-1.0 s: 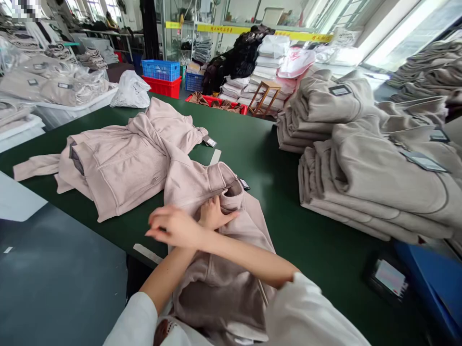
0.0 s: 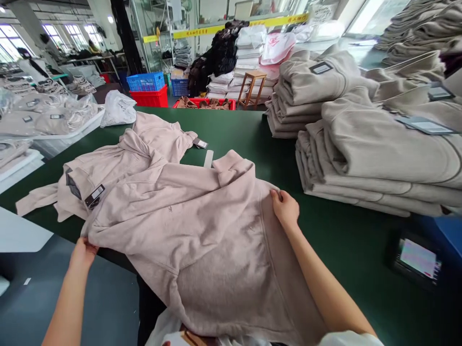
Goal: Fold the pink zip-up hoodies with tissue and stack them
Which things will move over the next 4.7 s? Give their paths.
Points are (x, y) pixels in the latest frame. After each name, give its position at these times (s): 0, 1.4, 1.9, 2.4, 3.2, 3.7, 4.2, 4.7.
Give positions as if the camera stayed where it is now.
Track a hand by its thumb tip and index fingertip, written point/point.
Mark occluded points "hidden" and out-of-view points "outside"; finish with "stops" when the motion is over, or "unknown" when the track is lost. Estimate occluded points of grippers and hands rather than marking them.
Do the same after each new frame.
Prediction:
pink zip-up hoodie: (202, 235) (171, 211) (171, 212) (195, 226) (223, 224) (222, 228) (205, 224) (200, 229)
left hand: (86, 227)/(89, 222) (162, 153)/(152, 152) (167, 133)/(170, 136) unknown
right hand: (272, 192)/(273, 199) (192, 188)/(194, 181) (192, 187)/(193, 182) (206, 181)/(213, 177) (264, 179)/(276, 175) (230, 232)/(240, 236) (142, 326)/(140, 314) (279, 243)/(276, 230)

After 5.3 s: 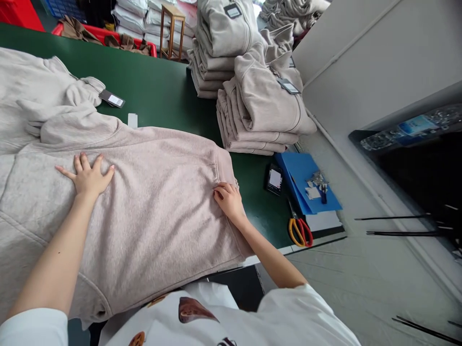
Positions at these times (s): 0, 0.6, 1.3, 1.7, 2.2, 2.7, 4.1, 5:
pink zip-up hoodie: (137, 211) (137, 216) (136, 216) (136, 217) (133, 214) (141, 210) (147, 216) (141, 195)
left hand: (113, 166)/(102, 158) (110, 167)/(103, 160) (108, 167)/(102, 160) (108, 167)/(102, 161) (108, 167)/(102, 161) (108, 165)/(103, 161) (104, 173)/(98, 163) (75, 104)/(44, 108)
right hand: (217, 191)/(213, 191) (282, 297)/(292, 307) (217, 184)/(215, 185) (218, 184)/(217, 186) (277, 231)/(275, 231) unknown

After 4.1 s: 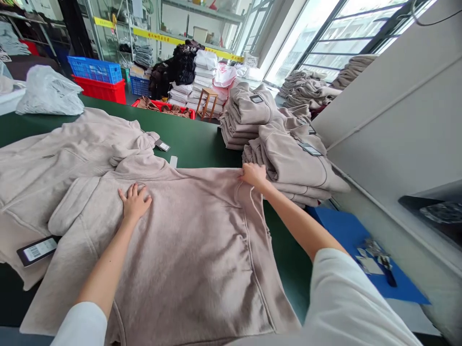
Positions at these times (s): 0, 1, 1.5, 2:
pink zip-up hoodie: (173, 245) (171, 223) (175, 215) (166, 236)
left hand: (148, 197)/(145, 188) (144, 147)/(125, 147) (138, 94)/(126, 88) (139, 168)/(126, 165)
right hand: (234, 183)/(237, 180) (203, 193)/(204, 186) stops

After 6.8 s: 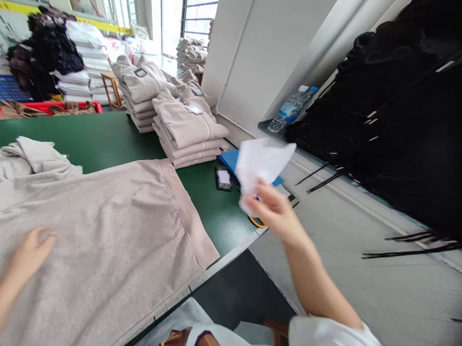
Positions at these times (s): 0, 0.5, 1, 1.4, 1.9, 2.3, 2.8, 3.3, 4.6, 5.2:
pink zip-up hoodie: (97, 240) (97, 240) (97, 240) (97, 240) (97, 240) (97, 240) (97, 240) (97, 240) (103, 271) (113, 252)
white tissue sheet: (260, 168) (100, 239) (89, 229) (102, 221) (105, 215) (109, 219) stops
small white desiccant packet: hidden hidden hidden hidden hidden hidden (260, 176) (142, 206) (114, 219) (114, 219)
left hand: (63, 227)/(63, 230) (88, 235)/(88, 237) (60, 224)/(53, 213) (105, 231)/(99, 216) (111, 225)/(100, 209) (110, 228)/(100, 208) (111, 229)/(99, 212) (114, 231)/(102, 213) (118, 234)/(105, 215) (39, 185)/(34, 186)
right hand: (242, 198)/(244, 196) (70, 278)/(72, 272) (124, 227)/(125, 210) (132, 224)/(135, 206) (243, 194)/(246, 187) (254, 181)/(256, 176) (257, 176)/(257, 177) (144, 204)/(147, 204) (151, 178)/(152, 176) (152, 205)/(158, 208)

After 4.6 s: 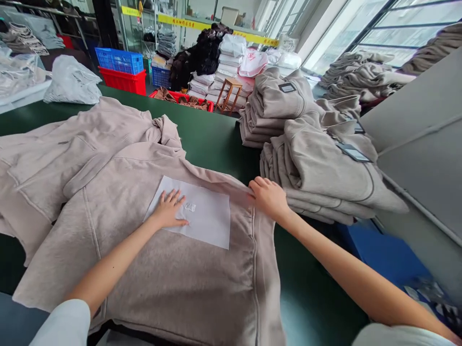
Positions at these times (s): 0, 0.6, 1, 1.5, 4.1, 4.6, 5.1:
pink zip-up hoodie: (166, 245) (192, 221) (204, 207) (206, 210) (215, 197) (198, 247) (190, 258)
left hand: (188, 223)/(185, 198) (162, 149)/(158, 148) (170, 151)/(170, 149) (167, 146)/(167, 148) (147, 72)/(160, 78) (98, 211)/(99, 218) (127, 164)/(124, 166)
right hand: (246, 195)/(248, 193) (231, 222)/(234, 228) (237, 223)/(237, 228) (239, 221)/(239, 226) (236, 221)/(235, 226) (241, 221)/(240, 221) (253, 227)/(262, 239)

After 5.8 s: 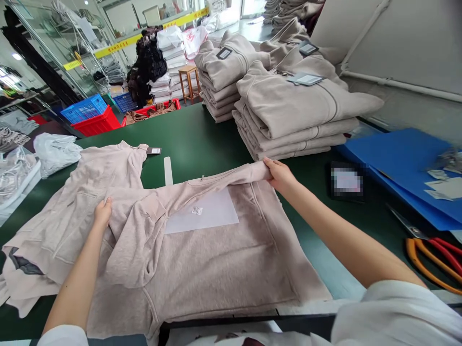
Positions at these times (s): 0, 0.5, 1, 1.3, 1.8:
pink zip-up hoodie: (199, 245) (199, 249) (193, 246) (188, 243) (204, 248)
right hand: (261, 158)/(266, 163) (245, 207)/(238, 202) (193, 228)/(195, 217) (189, 219)/(192, 208) (250, 198)/(248, 190)

